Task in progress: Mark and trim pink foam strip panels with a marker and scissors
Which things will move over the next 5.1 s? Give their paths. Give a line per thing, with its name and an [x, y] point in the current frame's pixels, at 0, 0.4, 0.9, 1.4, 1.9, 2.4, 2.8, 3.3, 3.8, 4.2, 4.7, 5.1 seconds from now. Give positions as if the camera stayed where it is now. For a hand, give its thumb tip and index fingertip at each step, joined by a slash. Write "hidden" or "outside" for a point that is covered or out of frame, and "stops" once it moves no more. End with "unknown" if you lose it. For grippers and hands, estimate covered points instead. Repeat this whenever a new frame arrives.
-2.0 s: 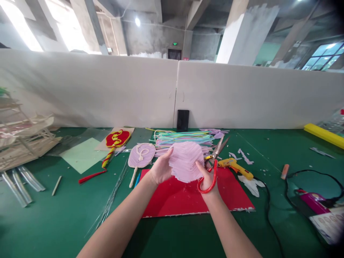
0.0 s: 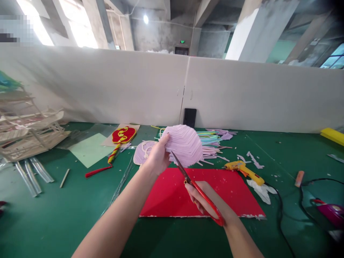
pink foam strip panel: [183, 145] [182, 145] [181, 144] [174, 133] [205, 155] [195, 165] [193, 168] [182, 138] [183, 137] [187, 140] stops
scissors with red and yellow handles: [195, 187] [194, 187] [192, 187] [204, 172] [244, 167] [238, 165] [239, 165] [211, 171] [206, 174] [209, 173] stops
left hand: [170, 137]/[177, 136] [169, 136]/[176, 137] [168, 135]/[175, 135] [159, 132]/[166, 125] [185, 141]/[197, 147] [190, 158]/[190, 158] [190, 160]/[191, 158] [177, 134]/[178, 134] [178, 134]/[177, 133] [182, 138]/[181, 136] [185, 139]/[182, 137] [185, 140]/[182, 138]
right hand: [183, 181]/[194, 198] [182, 183]/[194, 198] [180, 186]/[193, 197] [192, 169]/[196, 176] [223, 163]/[227, 165] [229, 159]/[218, 157] [233, 159]/[220, 157] [208, 161]/[199, 172] [203, 164]/[195, 179] [206, 162]/[200, 179] [208, 163]/[196, 175] [211, 163]/[197, 177]

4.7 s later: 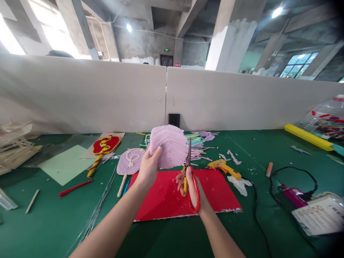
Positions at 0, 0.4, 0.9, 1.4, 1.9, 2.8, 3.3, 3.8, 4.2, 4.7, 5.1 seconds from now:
pink foam strip panel: [169, 146] [170, 147] [170, 147] [167, 147] [165, 147] [164, 148] [164, 149] [163, 149] [165, 152] stops
right hand: [187, 166]/[179, 179] [189, 166]/[180, 181] [190, 165]/[181, 181] [185, 167]/[181, 184] stops

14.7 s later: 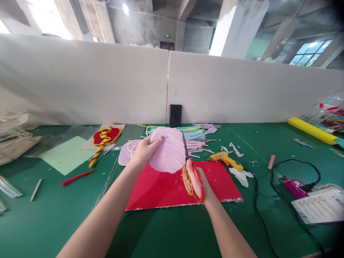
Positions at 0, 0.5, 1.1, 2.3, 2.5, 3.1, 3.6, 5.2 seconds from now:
pink foam strip panel: [167, 150] [167, 153] [168, 154] [169, 153] [168, 153] [166, 154] [167, 157] [166, 170]
scissors with red and yellow handles: [190, 168] [190, 166] [191, 167] [191, 167] [192, 166] [191, 165] [191, 165] [199, 163]
left hand: [164, 139]/[164, 141] [165, 140]/[161, 147] [166, 142]/[162, 149] [166, 143]/[162, 150] [166, 142]/[162, 149] [165, 141]/[161, 148] [167, 143]/[162, 151] [169, 155]/[167, 158]
right hand: [187, 161]/[187, 179] [187, 161]/[185, 177] [188, 160]/[184, 176] [185, 159]/[189, 179] [186, 159]/[189, 179] [188, 160]/[187, 180] [189, 159]/[188, 182] [191, 156]/[194, 171]

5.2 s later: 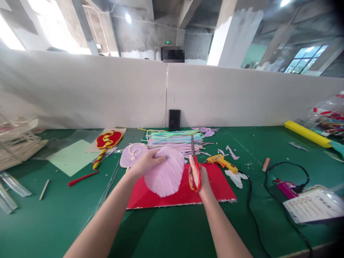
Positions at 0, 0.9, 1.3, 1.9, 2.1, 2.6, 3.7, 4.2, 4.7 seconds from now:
pink foam strip panel: [164, 171] [166, 180] [167, 182] [167, 182] [167, 182] [167, 182] [176, 172] [173, 176] [172, 184]
scissors with red and yellow handles: [194, 164] [212, 183] [212, 183] [217, 188] stops
left hand: [168, 157]/[166, 160] [148, 173]/[154, 164] [149, 173]/[154, 165] [149, 172]/[153, 165] [150, 171]/[153, 165] [158, 175]/[152, 177] [154, 162]/[164, 171] [163, 173]/[164, 166] [165, 174]/[166, 171]
right hand: [187, 158]/[191, 173] [202, 179]/[200, 178] [203, 179]/[202, 179] [204, 178]/[202, 179] [203, 178]/[202, 179] [206, 180]/[204, 184] [190, 166]/[187, 163] [184, 173]/[181, 171] unknown

